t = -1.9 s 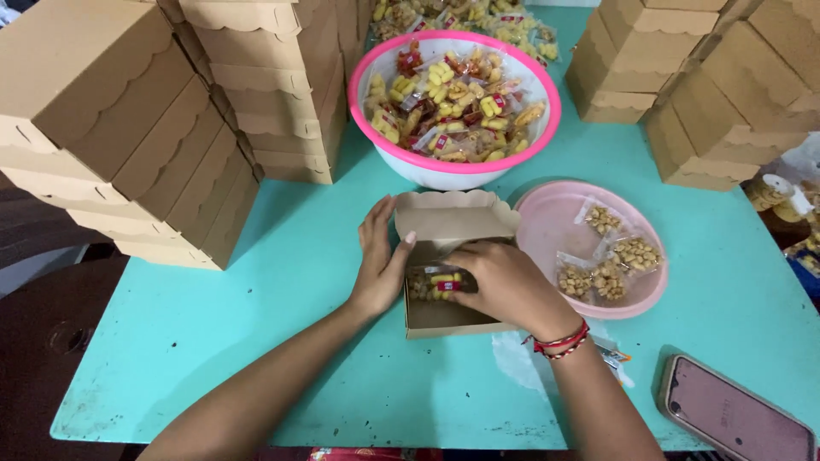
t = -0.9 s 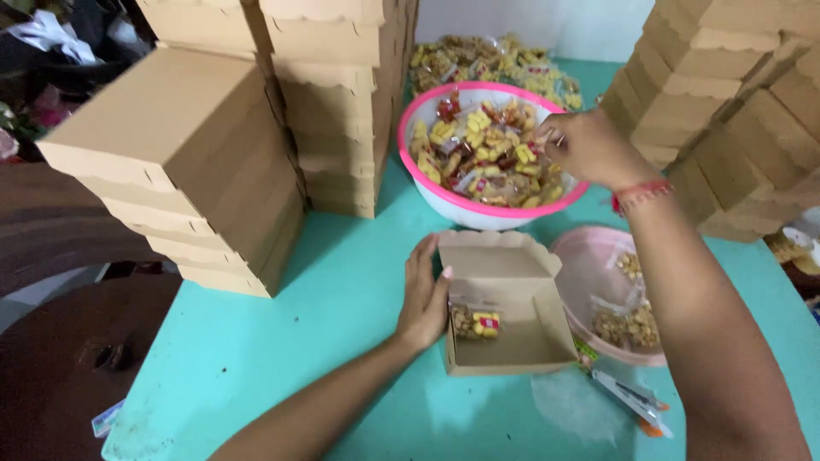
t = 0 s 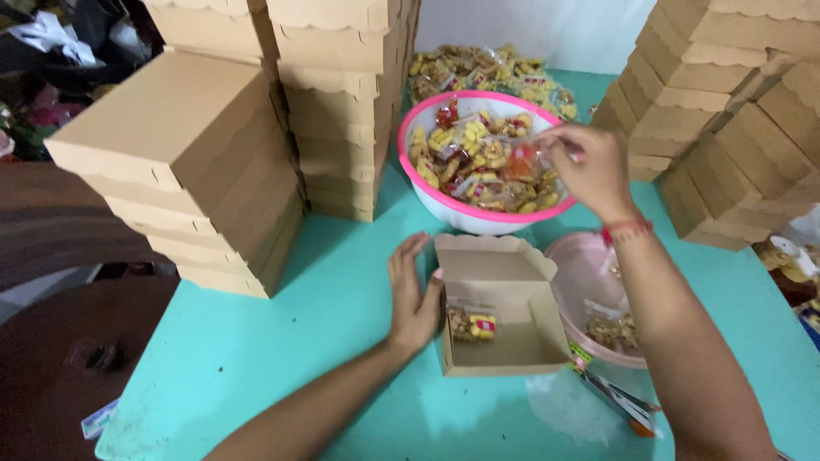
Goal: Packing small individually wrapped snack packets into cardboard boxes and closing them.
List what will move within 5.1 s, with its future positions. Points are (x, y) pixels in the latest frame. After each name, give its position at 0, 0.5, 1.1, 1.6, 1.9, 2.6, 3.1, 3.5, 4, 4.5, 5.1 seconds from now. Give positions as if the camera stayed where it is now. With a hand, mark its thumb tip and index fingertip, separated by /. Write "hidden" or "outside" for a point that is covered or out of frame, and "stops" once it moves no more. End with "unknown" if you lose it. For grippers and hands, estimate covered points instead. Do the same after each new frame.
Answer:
orange snack packet: (521, 161) (504, 286) (504, 300) (501, 310) (497, 309) (491, 305) (492, 310) (499, 315) (500, 316) (499, 311) (508, 292)
left hand: (438, 271)/(433, 239) (498, 311)/(485, 301) (503, 308)/(492, 302) (505, 318)/(494, 303) (501, 312)/(493, 306) (499, 308)/(494, 303) (496, 314)/(492, 308) (508, 322)/(501, 318) (511, 323)/(504, 314) (501, 315)/(501, 308) (505, 308)/(502, 308)
right hand: (549, 147)/(538, 142) (516, 292)/(524, 263) (506, 313)/(505, 301) (500, 325)/(507, 319) (502, 324)/(505, 313) (497, 324)/(489, 307) (498, 330)/(495, 316) (516, 314)/(516, 311) (518, 309)/(523, 313) (510, 323)/(516, 306) (508, 319)/(513, 306)

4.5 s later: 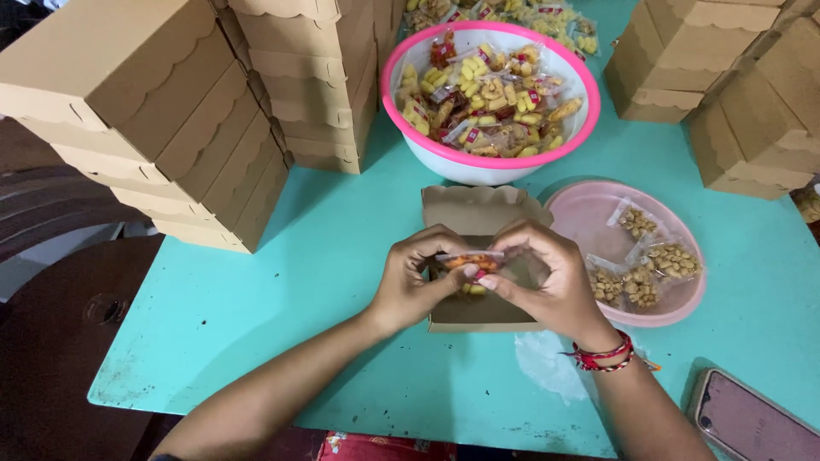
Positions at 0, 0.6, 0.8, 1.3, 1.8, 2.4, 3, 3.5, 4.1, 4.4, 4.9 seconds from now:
orange snack packet: (471, 264) (482, 243) (483, 245) (479, 257) (471, 251) (472, 253) (475, 258) (473, 261) (477, 276) (478, 272) (475, 270)
left hand: (474, 268)/(474, 261) (477, 260)/(474, 260) (479, 264)/(469, 269) (477, 271)/(466, 250) (473, 266)/(463, 252) (476, 268)/(466, 255) (482, 276)/(472, 253) (483, 278)/(466, 268) (491, 292)/(472, 278) (485, 284)/(471, 276) (486, 285)/(464, 272)
right hand: (482, 276)/(490, 258) (482, 273)/(490, 259) (474, 277)/(478, 269) (472, 280)/(473, 265) (480, 274)/(483, 254) (492, 265)/(496, 243) (489, 266)/(495, 261) (486, 271)/(487, 262) (483, 279)/(481, 271) (487, 275)/(483, 264) (488, 270)/(492, 269)

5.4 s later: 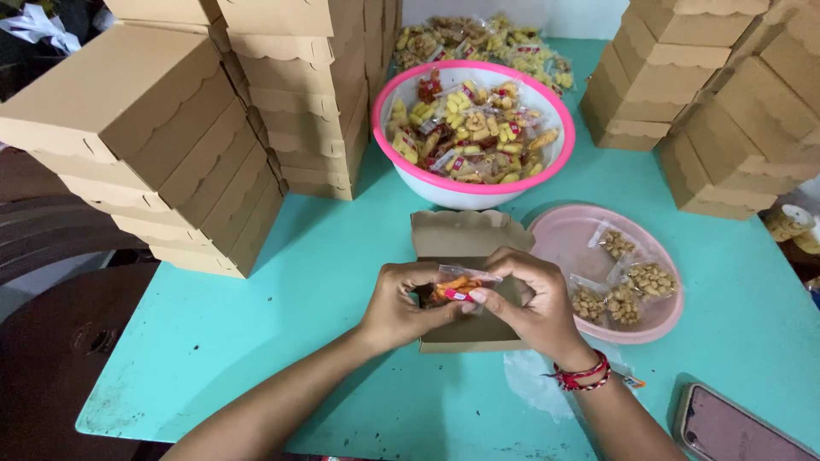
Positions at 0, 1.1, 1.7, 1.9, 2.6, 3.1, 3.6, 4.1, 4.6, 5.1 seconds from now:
cardboard box with scalloped lid: (474, 284) (474, 284) (474, 284) (474, 284) (476, 286) (475, 291) (454, 309) (438, 310) (456, 264) (451, 294)
yellow snack packet: (460, 306) (460, 306) (460, 306) (460, 306) (460, 306) (460, 306) (438, 339) (423, 347) (434, 299) hidden
orange snack packet: (457, 289) (462, 276) (470, 284) (481, 292) (498, 305) (499, 313) (480, 341) (463, 350) (473, 305) hidden
left hand: (474, 309)/(465, 292) (470, 291)/(453, 292) (462, 290)/(457, 274) (433, 261)/(422, 225) (413, 231)/(403, 237) (410, 238)/(408, 242) (383, 270)/(399, 240) (372, 279)/(378, 264) (386, 245)/(397, 227) (384, 253)/(408, 240)
right hand: (474, 290)/(480, 291) (457, 303)/(465, 245) (471, 308)/(474, 249) (490, 322)/(486, 263) (506, 334)/(497, 283) (499, 268)/(513, 233) (512, 259)/(508, 233) (513, 273)/(503, 248) (523, 262)/(517, 235) (521, 261)/(500, 245)

